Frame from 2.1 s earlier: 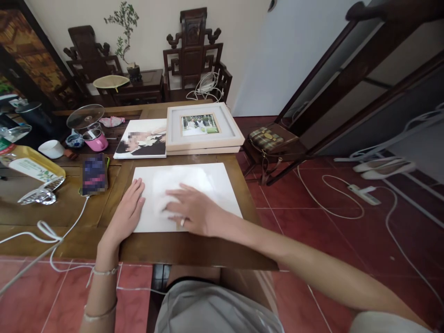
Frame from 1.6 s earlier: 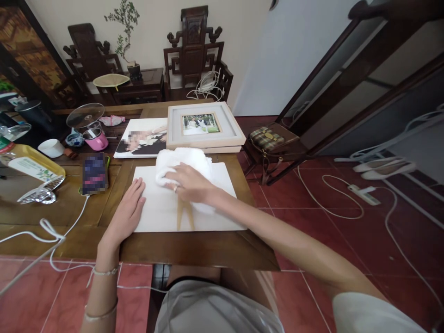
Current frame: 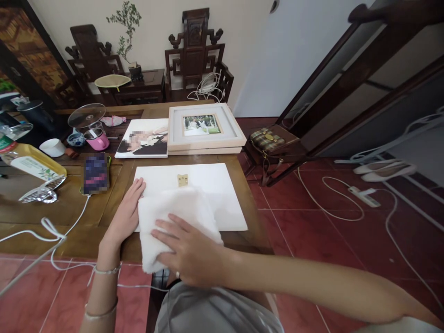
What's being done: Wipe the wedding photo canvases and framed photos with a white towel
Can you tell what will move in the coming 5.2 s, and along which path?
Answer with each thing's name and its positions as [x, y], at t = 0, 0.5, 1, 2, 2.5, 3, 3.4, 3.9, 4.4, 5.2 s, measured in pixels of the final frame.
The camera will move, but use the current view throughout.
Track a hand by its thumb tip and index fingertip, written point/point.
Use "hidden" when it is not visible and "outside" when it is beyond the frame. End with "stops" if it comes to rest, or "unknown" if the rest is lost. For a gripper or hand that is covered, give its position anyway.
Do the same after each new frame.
white towel: [175, 227] [182, 166] [165, 220] [154, 167] [219, 168] [232, 215] [222, 168] [235, 211] [220, 185] [203, 218]
left hand: [145, 200]/[148, 183] [143, 196]/[147, 182] [130, 191]/[139, 177] [147, 198]/[148, 187] [147, 199]/[149, 186] unknown
right hand: [169, 264]/[159, 258] [163, 181]/[160, 179] [162, 251]/[153, 252] [136, 171]/[133, 173] [209, 171]/[208, 178] [234, 240]/[237, 252] [211, 174]/[210, 180] [226, 236]/[218, 239] [209, 193]/[204, 197] [199, 252]/[189, 251]

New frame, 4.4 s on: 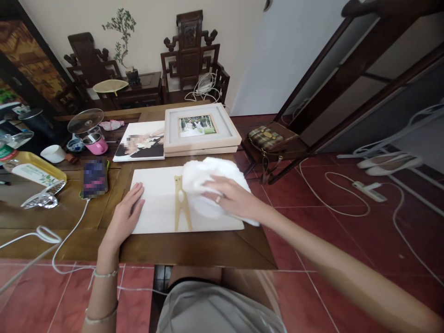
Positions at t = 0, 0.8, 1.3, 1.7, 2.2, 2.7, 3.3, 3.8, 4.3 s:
white towel: [215, 185] [198, 219] [187, 166] [189, 219] [185, 174] [180, 205] [176, 179] [174, 194] [175, 197]
right hand: [204, 193]/[200, 197] [195, 252]/[185, 252] [172, 180]/[171, 183] [182, 251]/[172, 248] [172, 185]/[170, 188] [167, 235]/[160, 230] [162, 198]/[157, 195] [161, 221]/[155, 217] [162, 221]/[155, 216]

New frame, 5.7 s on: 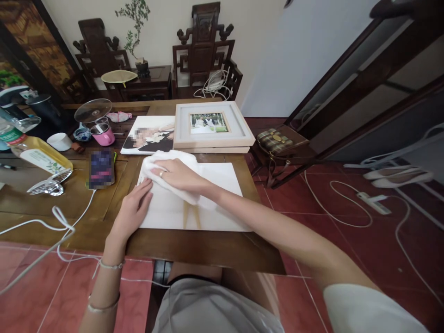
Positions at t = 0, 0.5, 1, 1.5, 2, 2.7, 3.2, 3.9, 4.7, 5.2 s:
white towel: [169, 174] [179, 165] [204, 179] [237, 197] [233, 168] [234, 196] [227, 172] [229, 210] [218, 201] [206, 185]
right hand: [152, 170]/[153, 179] [162, 163]/[163, 172] unknown

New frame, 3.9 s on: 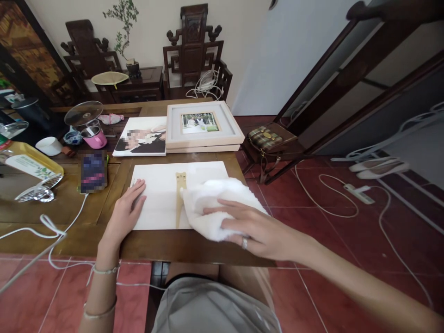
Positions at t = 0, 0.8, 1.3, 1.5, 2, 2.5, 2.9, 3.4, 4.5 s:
white towel: [221, 208] [210, 199] [197, 184] [195, 167] [189, 188] [182, 196] [180, 164] [177, 221] hidden
right hand: [224, 233]/[221, 238] [206, 225]/[202, 230] [189, 197]/[185, 203] [183, 171]/[184, 178] [181, 212]/[173, 214] [174, 224]/[169, 224] [164, 178]/[164, 180] [172, 258]/[163, 254] unknown

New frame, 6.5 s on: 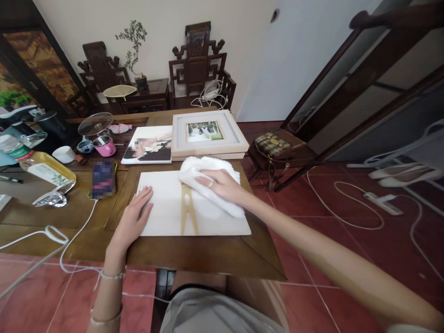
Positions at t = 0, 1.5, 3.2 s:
white towel: [210, 180] [190, 213] [287, 192]
dark wedding canvas with white back: [191, 203] [187, 201] [218, 150]
left hand: [153, 204]/[156, 191] [137, 199]/[133, 187] [113, 266]/[116, 230]
right hand: [197, 178]/[202, 189] [194, 238]/[190, 244] [223, 200]/[231, 203]

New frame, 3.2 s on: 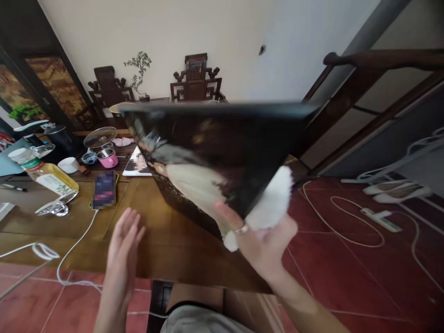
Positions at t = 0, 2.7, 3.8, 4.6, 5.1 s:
white towel: [271, 205] [226, 228] stops
dark wedding canvas with white back: [212, 166] [126, 186] [139, 170] [144, 168] [146, 167]
light wedding couple canvas: [139, 163] [140, 143] [144, 150] [148, 151] [149, 149]
left hand: [114, 271]/[117, 238] [121, 209]/[118, 201] [147, 170]/[143, 172] [142, 167]/[146, 168] [144, 165]/[148, 171]
right hand: [214, 211]/[222, 214] [150, 151]/[139, 145] [149, 161]/[144, 157] [151, 170]/[149, 163] [224, 149]/[221, 144]

